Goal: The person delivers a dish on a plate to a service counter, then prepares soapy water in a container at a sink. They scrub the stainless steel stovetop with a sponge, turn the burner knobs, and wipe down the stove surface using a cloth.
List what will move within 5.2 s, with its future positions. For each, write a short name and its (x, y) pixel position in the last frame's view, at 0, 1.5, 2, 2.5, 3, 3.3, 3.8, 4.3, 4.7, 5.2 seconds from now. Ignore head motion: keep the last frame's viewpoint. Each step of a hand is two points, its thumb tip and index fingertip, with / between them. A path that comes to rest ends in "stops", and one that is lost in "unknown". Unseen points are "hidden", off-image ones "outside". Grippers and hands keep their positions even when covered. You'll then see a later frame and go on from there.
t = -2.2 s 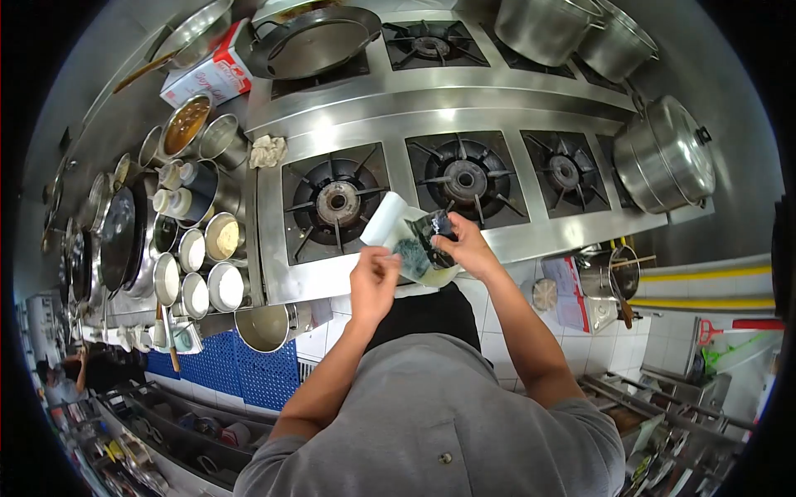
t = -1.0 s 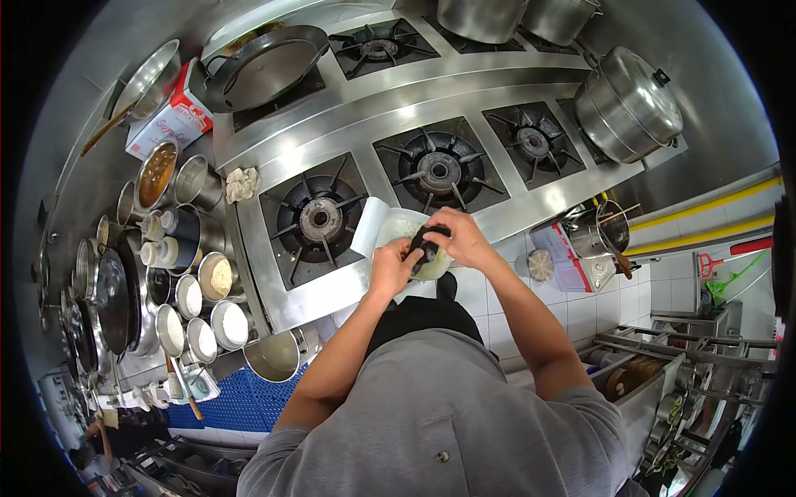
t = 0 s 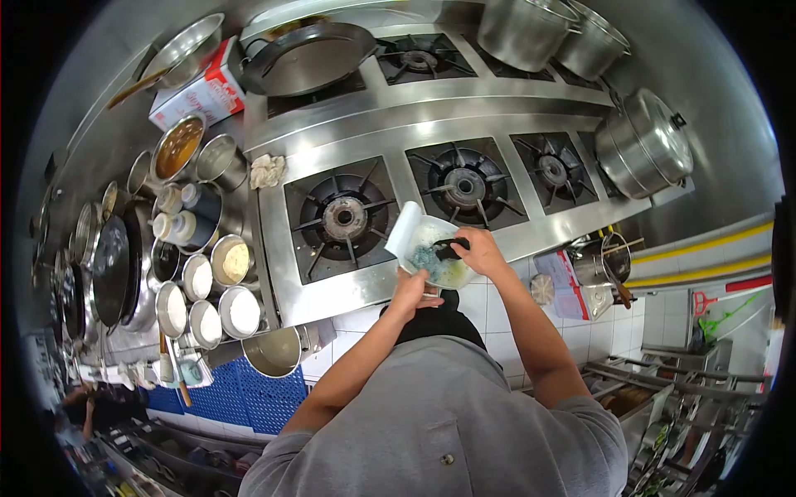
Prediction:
white plastic soap container: (429, 247) (356, 287) (354, 280) (352, 279) (358, 278) (357, 279) (376, 263) (417, 217) (414, 209) (417, 198)
dark scouring pad: (449, 247) (425, 111) (424, 109) (456, 103) (413, 113) (431, 109) (427, 106) (478, 101) (490, 88) (457, 85)
left hand: (426, 275)/(419, 268) (358, 315)/(354, 304) (356, 308)/(355, 299) (352, 308)/(353, 303) (361, 304)/(361, 299) (361, 308)/(360, 302) (377, 298)/(372, 291) (406, 248)/(402, 246) (407, 241)/(405, 241) (409, 226)/(412, 230)
right hand: (454, 246)/(457, 239) (430, 99)/(448, 107) (429, 96)/(450, 104) (439, 91)/(462, 102) (414, 97)/(442, 107) (423, 94)/(450, 104) (427, 91)/(453, 102) (463, 82)/(487, 99) (478, 89)/(494, 83) (446, 95)/(450, 76)

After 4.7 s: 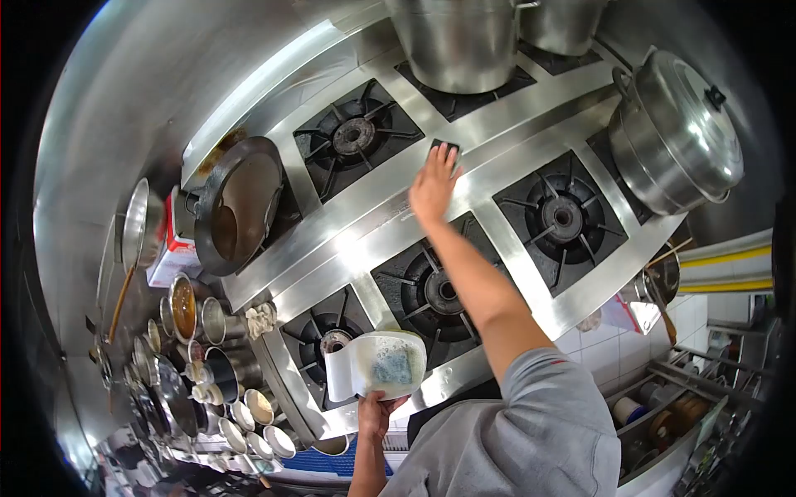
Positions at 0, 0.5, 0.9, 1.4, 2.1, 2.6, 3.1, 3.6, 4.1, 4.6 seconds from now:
white plastic soap container: (379, 365) (377, 356) (377, 356) (378, 356) (384, 342) stops
dark scouring pad: (444, 149) (401, 167) (353, 193) (366, 254) (391, 354) stops
left hand: (381, 394)/(386, 383) (379, 381)/(390, 373) (379, 377)/(391, 371) (378, 374)/(390, 374) (398, 399)/(409, 398) (586, 346)/(596, 324) (595, 332)/(602, 305) stops
right hand: (422, 169)/(441, 149) (383, 200)/(378, 171) (348, 214)/(342, 200) (361, 272)/(352, 263) (529, 373)/(532, 364) (621, 301)/(617, 301) (623, 263)/(621, 263) stops

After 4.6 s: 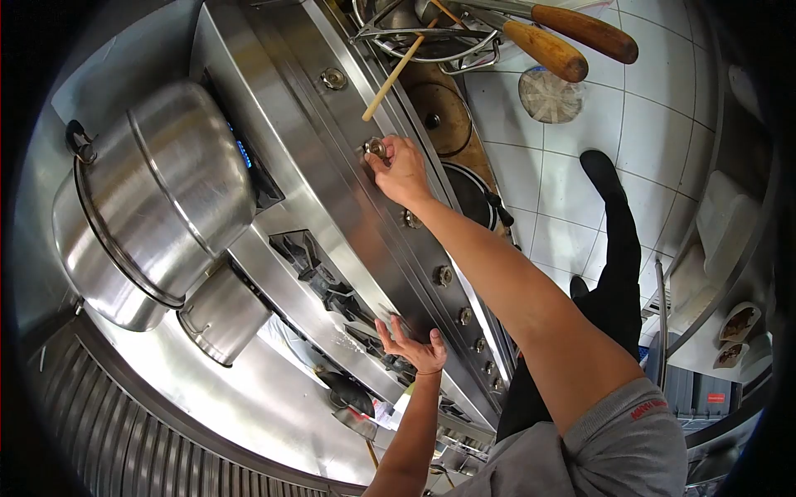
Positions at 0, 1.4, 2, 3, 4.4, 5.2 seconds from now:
white plastic soap container: (389, 414) (389, 414) (389, 414) (389, 414) (403, 423) (393, 434)
dark scouring pad: (415, 408) (415, 408) (415, 408) (415, 408) (321, 336) (294, 347)
left hand: (436, 329)/(391, 318) (432, 332)/(389, 322) (431, 332)/(390, 322) (441, 429)/(454, 418) (424, 418)/(436, 409) (427, 432)/(434, 421)
right hand: (371, 157)/(383, 146) (369, 157)/(385, 146) (374, 159)/(390, 143) (390, 449)/(387, 446) (318, 340)/(320, 335) (310, 354)/(295, 347)

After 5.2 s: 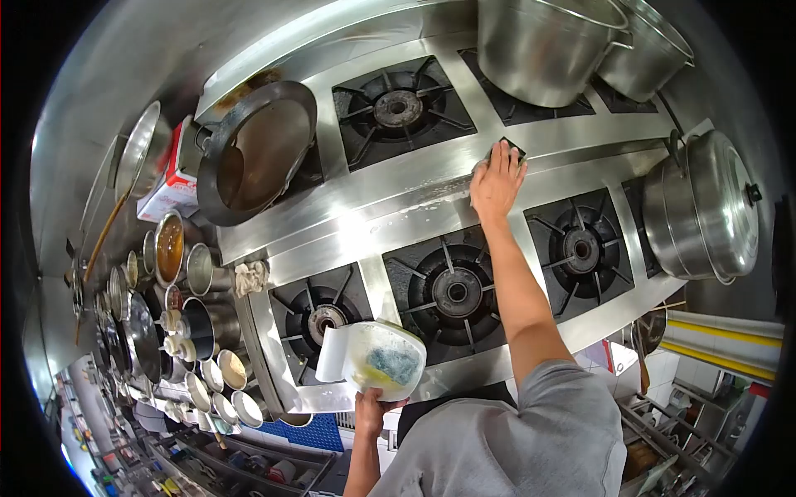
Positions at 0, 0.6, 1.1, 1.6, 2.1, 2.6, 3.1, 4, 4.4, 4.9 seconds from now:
white plastic soap container: (376, 359) (373, 363) (375, 381) (395, 398) (393, 392) (420, 374) (426, 363) (371, 327) (375, 330) (381, 334)
dark scouring pad: (507, 152) (413, 163) (480, 173) (451, 223) (412, 241) (424, 236) (488, 182) (481, 128) (476, 108) (483, 140)
left hand: (377, 390)/(388, 383) (375, 391)/(387, 382) (378, 406)/(391, 397) (400, 425)/(411, 414) (399, 418)/(410, 409) (418, 404)/(429, 394) (418, 396)/(429, 388) (361, 358)/(372, 354) (362, 360)/(368, 356) (374, 366)/(386, 362)
right hand: (476, 165)/(496, 145) (412, 191)/(411, 165) (474, 200)/(474, 175) (448, 226)/(444, 222) (421, 236)/(419, 234) (434, 230)/(432, 230) (487, 185)/(498, 185) (490, 142)/(484, 122) (485, 123)/(475, 105) (483, 161)/(484, 140)

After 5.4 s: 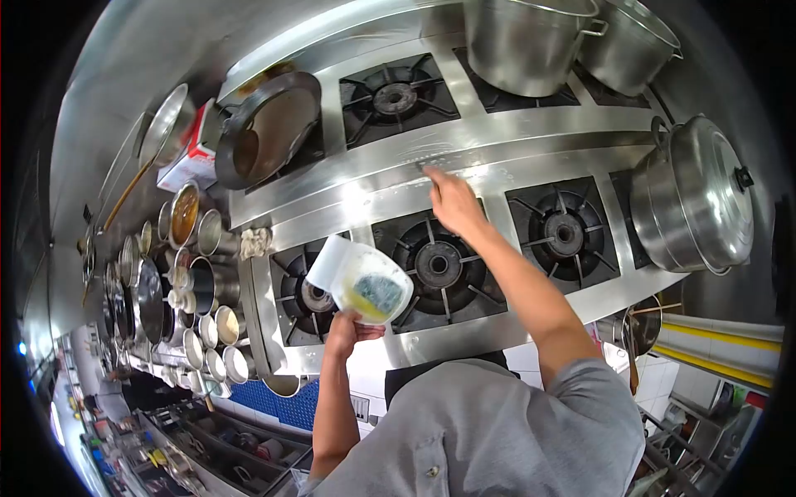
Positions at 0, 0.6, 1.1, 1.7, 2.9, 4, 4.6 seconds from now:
white plastic soap container: (364, 282) (381, 289) (357, 316) (355, 305) stops
dark scouring pad: (427, 170) (381, 272) (462, 158) (521, 141) (337, 164) (273, 191) (277, 192)
left hand: (356, 314)/(372, 316) (370, 318)/(385, 322) (350, 345)/(365, 347) (342, 321)/(347, 328) (324, 413)/(329, 413) (332, 406)/(337, 405) (335, 412)/(340, 411)
right hand: (434, 194)/(427, 173) (394, 277)/(384, 266) (455, 153)/(475, 157) (510, 139)/(527, 138) (328, 182)/(326, 164) (280, 203)/(281, 189) (285, 203)/(276, 189)

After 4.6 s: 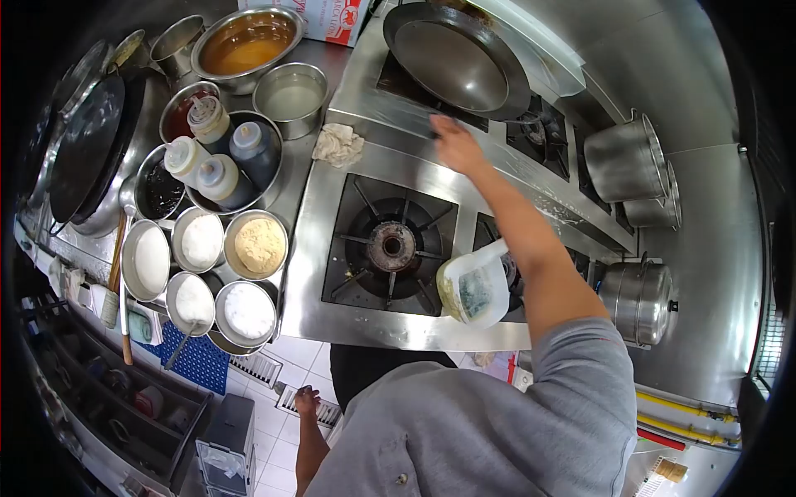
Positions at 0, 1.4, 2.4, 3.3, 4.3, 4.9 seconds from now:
dark scouring pad: (439, 124) (558, 184) (546, 263) (576, 249) (615, 201) (605, 222)
left hand: (308, 386)/(310, 385) (374, 336)/(368, 339) (458, 291)/(447, 294) (454, 285)/(435, 286) (475, 322)/(451, 322) (470, 318)/(463, 317)
right hand: (441, 141)/(438, 119) (543, 188)/(548, 177) (545, 272)/(546, 252) (584, 256)/(578, 247) (612, 208)/(611, 203) (596, 224)/(601, 218)

